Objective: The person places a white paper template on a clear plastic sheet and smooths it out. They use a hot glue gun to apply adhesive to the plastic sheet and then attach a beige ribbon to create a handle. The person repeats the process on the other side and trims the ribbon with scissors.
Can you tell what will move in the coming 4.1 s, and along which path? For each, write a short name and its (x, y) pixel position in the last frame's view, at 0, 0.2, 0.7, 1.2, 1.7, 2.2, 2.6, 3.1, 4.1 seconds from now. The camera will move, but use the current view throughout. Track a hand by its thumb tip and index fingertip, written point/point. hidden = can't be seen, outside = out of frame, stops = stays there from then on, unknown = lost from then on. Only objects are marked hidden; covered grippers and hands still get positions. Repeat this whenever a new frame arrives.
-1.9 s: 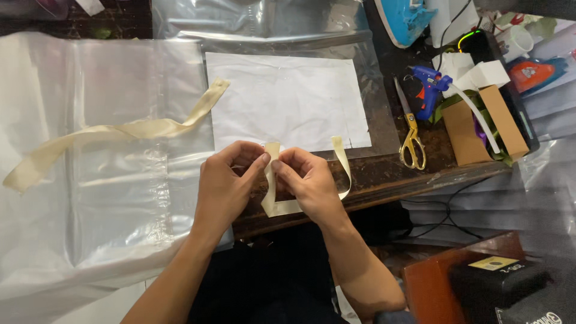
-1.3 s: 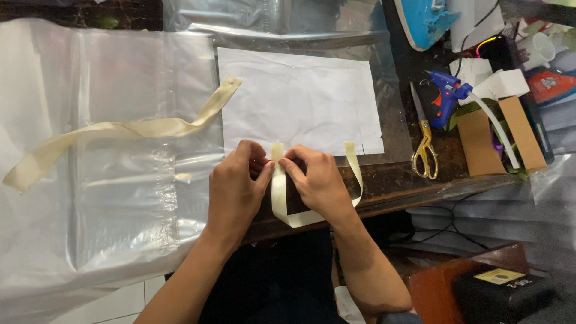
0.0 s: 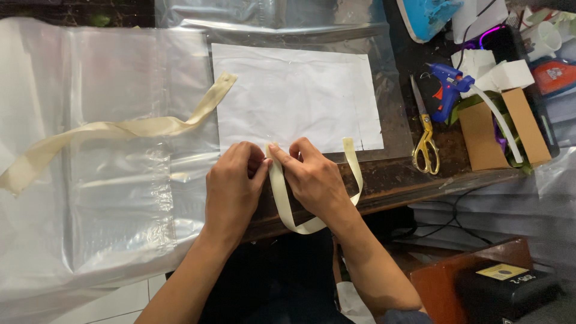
left hand: (269, 164)/(259, 162) (269, 163)/(261, 163) (266, 156)/(267, 149) (268, 156)/(269, 147) (265, 159)/(263, 142) (266, 161)/(266, 147) (259, 164)/(264, 144) (259, 167)/(268, 143) (265, 176)/(273, 152)
right hand: (287, 162)/(266, 142) (286, 162)/(266, 143) (293, 160)/(282, 140) (287, 164)/(270, 145) (289, 165)/(271, 144) (293, 162)/(273, 144) (283, 170)/(270, 163) (289, 173)/(276, 165) (292, 152)/(278, 139)

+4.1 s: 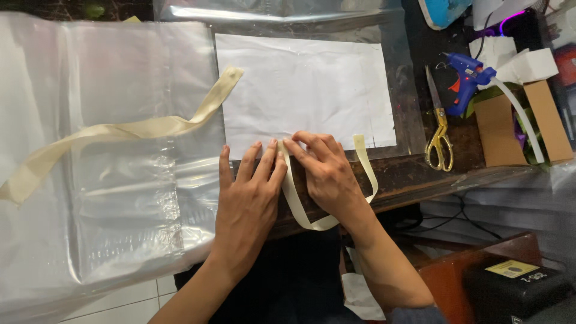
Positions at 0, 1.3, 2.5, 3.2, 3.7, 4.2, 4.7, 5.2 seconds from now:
long beige ribbon strip: (124, 131) (124, 131) (124, 131) (109, 103) (82, 117) stops
left hand: (274, 180)/(281, 154) (293, 176)/(288, 152) (311, 194)/(284, 151) (77, 147)/(82, 138) (282, 179)/(267, 149) (268, 180)/(253, 151) (258, 169)/(225, 136) (260, 171)/(234, 137)
right hand: (302, 154)/(286, 140) (369, 158)/(352, 142) (369, 168)/(356, 140) (405, 144)/(427, 132) (373, 132)/(389, 130) (397, 121)/(400, 120) (396, 131)/(393, 125) (391, 132)/(387, 134)

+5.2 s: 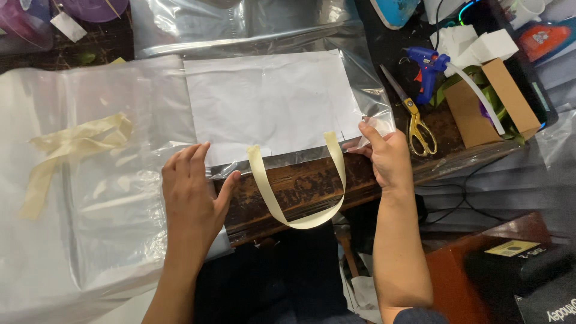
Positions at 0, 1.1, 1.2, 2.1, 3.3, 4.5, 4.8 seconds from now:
beige ribbon handle loop: (306, 222) (309, 219) (309, 220) (377, 164) (286, 221) (302, 233) (314, 216)
white paper template: (272, 104) (274, 103) (274, 103) (380, 35) (250, 109) (251, 113) (295, 95)
clear plastic sheet: (263, 60) (265, 59) (265, 59) (340, 14) (251, 79) (256, 84) (295, 72)
left hand: (235, 173)/(207, 144) (192, 167)/(151, 136) (196, 166)/(167, 136) (343, 114)/(341, 81) (182, 145)/(153, 133) (180, 136)/(151, 134) (224, 105)/(208, 89)
right hand: (359, 124)/(357, 127) (360, 125)/(362, 127) (359, 126)/(363, 132) (489, 30)/(479, 77) (259, 174)/(268, 153) (359, 103)/(361, 110) (391, 116)/(390, 118)

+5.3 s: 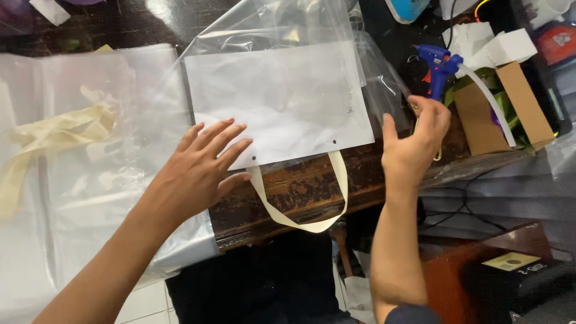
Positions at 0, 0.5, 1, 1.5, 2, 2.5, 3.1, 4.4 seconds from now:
white paper template: (277, 103) (273, 106) (274, 102) (266, 99) (265, 99) (260, 101) (264, 103) (264, 103)
clear plastic sheet: (281, 76) (280, 82) (278, 79) (270, 77) (269, 76) (265, 78) (269, 74) (269, 74)
left hand: (250, 177)/(249, 144) (253, 187)/(241, 132) (244, 170)/(239, 134) (243, 168)/(236, 133) (233, 159)/(233, 135) (233, 162)/(235, 135) (246, 195)/(237, 143) (250, 177)/(237, 148)
right hand: (387, 116)/(409, 101) (367, 145)/(373, 135) (353, 145)/(356, 126) (346, 143)/(341, 117) (348, 140)/(338, 116) (344, 143)/(337, 120) (394, 126)/(397, 132) (333, 137)/(338, 118)

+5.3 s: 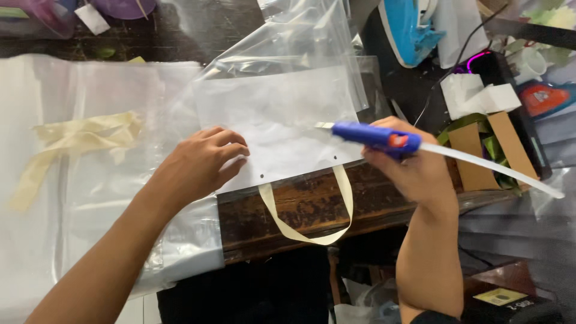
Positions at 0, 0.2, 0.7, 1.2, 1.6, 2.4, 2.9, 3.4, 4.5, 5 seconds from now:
blue hot glue gun: (380, 139) (318, 157) (300, 161) (299, 160) (301, 156) (303, 165) (303, 162) (306, 166) (332, 146) (349, 142)
left hand: (240, 163)/(241, 160) (240, 169)/(240, 160) (245, 181)/(243, 159) stops
right hand: (361, 153)/(367, 144) (317, 171)/(319, 161) (297, 174)/(311, 167) (295, 175)/(310, 167) (296, 170)/(311, 163) (298, 179)/(311, 171) (298, 175)/(314, 169) (302, 179)/(316, 171) (368, 125)/(354, 84) (338, 155)/(344, 149)

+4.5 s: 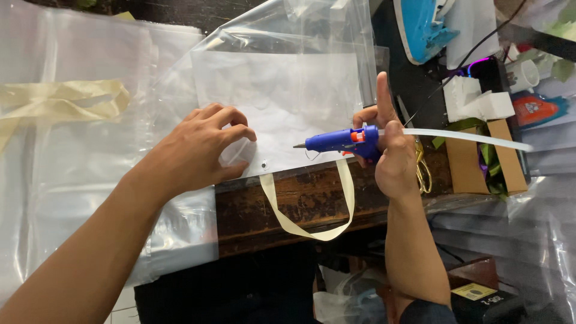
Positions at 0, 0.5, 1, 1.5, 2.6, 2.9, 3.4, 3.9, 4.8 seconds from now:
blue hot glue gun: (347, 141) (361, 138) (388, 157) (384, 155) (387, 162) (387, 161) (384, 157) (387, 156) (394, 158)
right hand: (394, 123)/(378, 76) (349, 151)/(355, 144) (374, 163)/(387, 168) (370, 163)/(386, 174) (373, 170)/(384, 166) (376, 167)/(388, 172) (371, 164)/(394, 180) (373, 164)/(386, 177) (380, 167)/(389, 177)

